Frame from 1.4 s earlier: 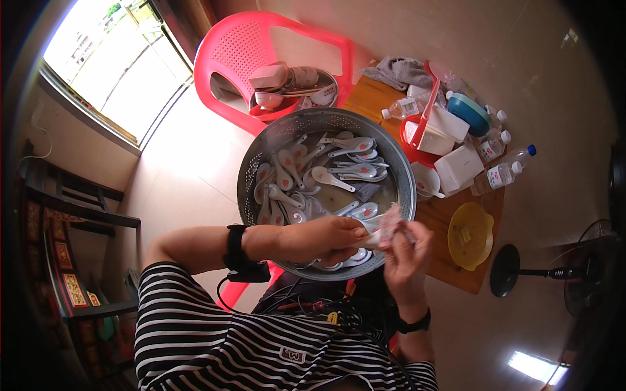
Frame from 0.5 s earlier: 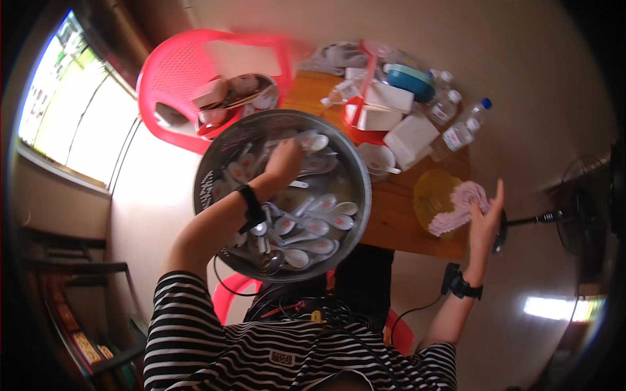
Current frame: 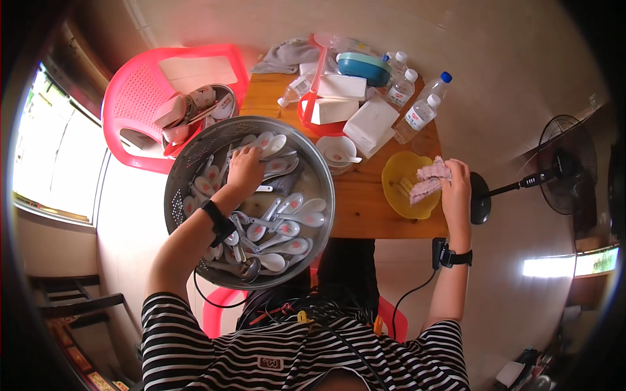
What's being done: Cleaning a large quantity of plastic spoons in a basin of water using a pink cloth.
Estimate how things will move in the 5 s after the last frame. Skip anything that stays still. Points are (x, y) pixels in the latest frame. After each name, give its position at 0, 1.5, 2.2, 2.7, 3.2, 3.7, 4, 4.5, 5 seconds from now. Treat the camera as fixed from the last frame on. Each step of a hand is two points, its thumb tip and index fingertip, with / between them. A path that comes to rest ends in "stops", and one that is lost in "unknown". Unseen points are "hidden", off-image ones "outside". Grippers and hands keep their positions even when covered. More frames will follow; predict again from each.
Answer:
pink cloth: (430, 179) (444, 172) (428, 182) (427, 186) (424, 183) (422, 183) (419, 182) (431, 183) (324, 198)
white plastic spoon: (262, 188) (262, 188) (262, 188) (262, 188) (262, 188) (262, 188) (262, 188) (218, 170) (288, 209)
left hand: (262, 162)/(261, 148) (407, 193)/(406, 171) (423, 179)/(425, 184) (409, 180)/(407, 177) (274, 154)/(274, 151) (238, 180)/(238, 173) (238, 180)/(238, 170) (223, 185)/(219, 173) (283, 226)/(285, 217)
right hand: (441, 175)/(446, 160) (454, 172)/(462, 160) (425, 193)/(436, 170) (423, 185)/(429, 182) (426, 181)/(424, 173) (423, 182)/(427, 171) (421, 182)/(424, 180) (427, 178)/(427, 171) (325, 207)/(325, 182)

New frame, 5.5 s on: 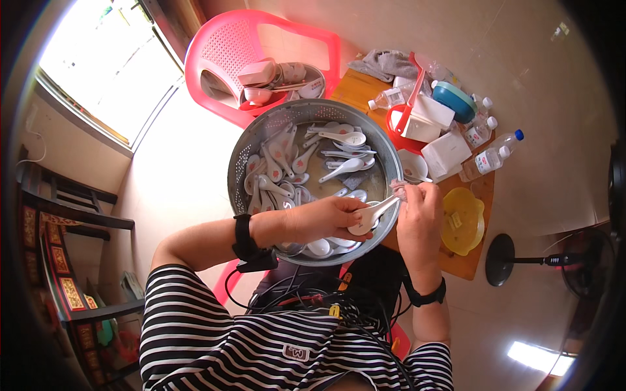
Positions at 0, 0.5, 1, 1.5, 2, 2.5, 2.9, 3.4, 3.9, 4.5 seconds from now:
pink cloth: (399, 189) (368, 222) (384, 230) (373, 201) (349, 226) (351, 233) stops
white plastic spoon: (370, 215) (371, 200) (362, 202) (359, 219) (346, 175) (357, 154) (359, 153) (361, 155) hidden hidden
left hand: (364, 215)/(375, 212) (356, 193)/(371, 207) (366, 205)/(371, 213) (362, 192)/(373, 210) (354, 168)/(359, 175) (356, 162)/(363, 158) (351, 166)/(358, 166) (353, 161)/(364, 158) (321, 207)/(320, 198) (298, 227)/(303, 214)
right hand: (401, 198)/(402, 187) (367, 231)/(361, 219) (380, 229)/(381, 220) (371, 210)/(375, 197) (353, 241)/(346, 231) (352, 235)/(351, 227) (354, 236)/(352, 227) (356, 237)/(351, 227) (357, 239)/(352, 227) (350, 237)/(351, 225)

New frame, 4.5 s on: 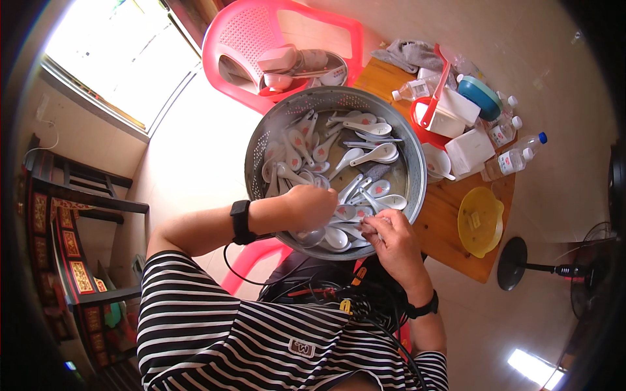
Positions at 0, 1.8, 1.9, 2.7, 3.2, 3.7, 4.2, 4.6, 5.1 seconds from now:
pink cloth: (369, 227) (385, 218) stops
white plastic spoon: (337, 200) (373, 157) (376, 154) (379, 154) (379, 154) (379, 154) (379, 154) hidden hidden
white plastic spoon: hidden hidden hidden (378, 139) (360, 143) (364, 136) (383, 140) (379, 136) (370, 136)
left hand: (315, 218)/(321, 204) (358, 168)/(357, 162) (358, 157)/(356, 150) (360, 150)/(364, 130) (350, 157)/(338, 138) (346, 154)/(344, 142) (366, 149)/(372, 139) (369, 150)/(370, 139) (366, 150)/(366, 133)
right hand: (368, 231)/(370, 219) (388, 211)/(393, 205) (385, 211)/(390, 205) (381, 215)/(386, 207) stops

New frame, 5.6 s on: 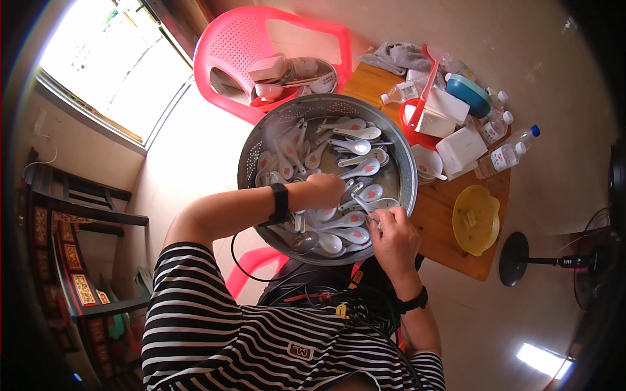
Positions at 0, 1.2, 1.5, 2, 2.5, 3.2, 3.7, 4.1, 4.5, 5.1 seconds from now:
pink cloth: (374, 220) (379, 219) (367, 222) (392, 215) (391, 223) (385, 218) (332, 244) (352, 238) stops
white plastic spoon: (329, 207) (356, 215) (357, 220) (372, 225) (371, 224) (357, 226) (356, 214) (361, 139) (375, 131) hidden
left hand: (332, 204)/(328, 196) (349, 229)/(355, 213) (371, 202)/(377, 222) (373, 205)/(372, 219) (367, 223)/(370, 219) (369, 214)/(376, 219) (369, 203)/(374, 205) (353, 152)/(366, 144) (373, 145)/(382, 143) (333, 200)/(336, 192)
right hand: (374, 218)/(378, 216) (373, 217)/(383, 205) (364, 227)/(368, 217) (391, 211)/(397, 205) (391, 212)/(398, 212) (387, 213)/(393, 206) (344, 251)/(336, 243) (353, 241)/(354, 235) stops

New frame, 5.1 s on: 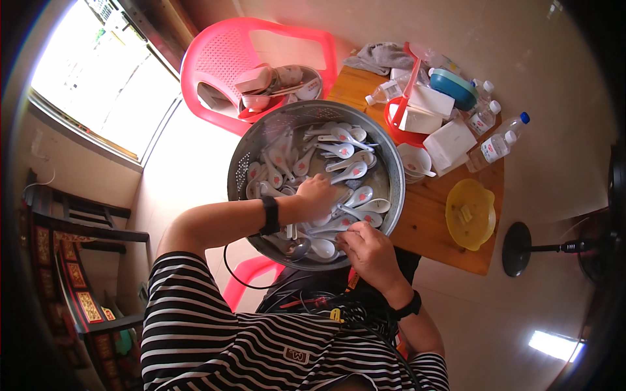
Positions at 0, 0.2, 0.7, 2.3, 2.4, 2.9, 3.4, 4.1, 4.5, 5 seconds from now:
pink cloth: (342, 240) (342, 240) (353, 231) (383, 213) (378, 214) (343, 238) (353, 236) (348, 234) (344, 239) (346, 240)
white plastic spoon: hidden (334, 196) (348, 189) (371, 212) (369, 202) (353, 177) (337, 132) (346, 129) (339, 128) (339, 128)
left hand: (325, 205)/(326, 197) (326, 207)/(327, 199) (338, 207)/(337, 198) (369, 210)/(370, 221) (367, 205)/(366, 216) (357, 177)/(363, 186) (343, 136)/(340, 130) (347, 136)/(344, 132) (340, 188)/(333, 187) (343, 202)/(332, 204)
right hand: (344, 241)/(345, 236) (343, 241)/(343, 235) (347, 235)/(348, 225) (384, 209)/(391, 203) (373, 215)/(379, 206) (344, 232)/(343, 226) (351, 237)/(351, 231) (347, 243)/(349, 234) stops

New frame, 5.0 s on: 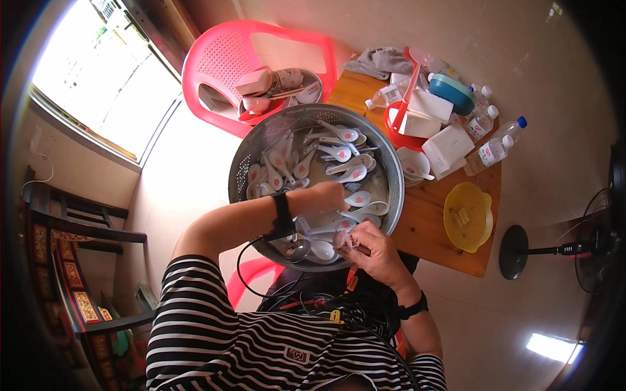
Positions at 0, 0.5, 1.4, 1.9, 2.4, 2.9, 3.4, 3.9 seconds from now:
pink cloth: (345, 241) (364, 222) (396, 215) (398, 216) (377, 222) (397, 221) (398, 223) (385, 228)
white plastic spoon: (355, 199) (354, 215) (366, 211) (363, 196) (346, 142) (334, 153) stops
left hand: (341, 205)/(330, 206) (344, 219)/(348, 212) (357, 216)/(351, 233) (344, 204)/(342, 204) (347, 153)/(348, 145) (356, 208)/(357, 194) (339, 213)/(338, 206) (367, 227)/(359, 218)
right hand: (346, 248)/(348, 240) (362, 221)/(365, 216) (395, 216)/(399, 206) (394, 209)/(398, 210) (372, 219)/(377, 219) (399, 213)/(400, 214) (401, 215)/(402, 214) (394, 221)/(392, 201)

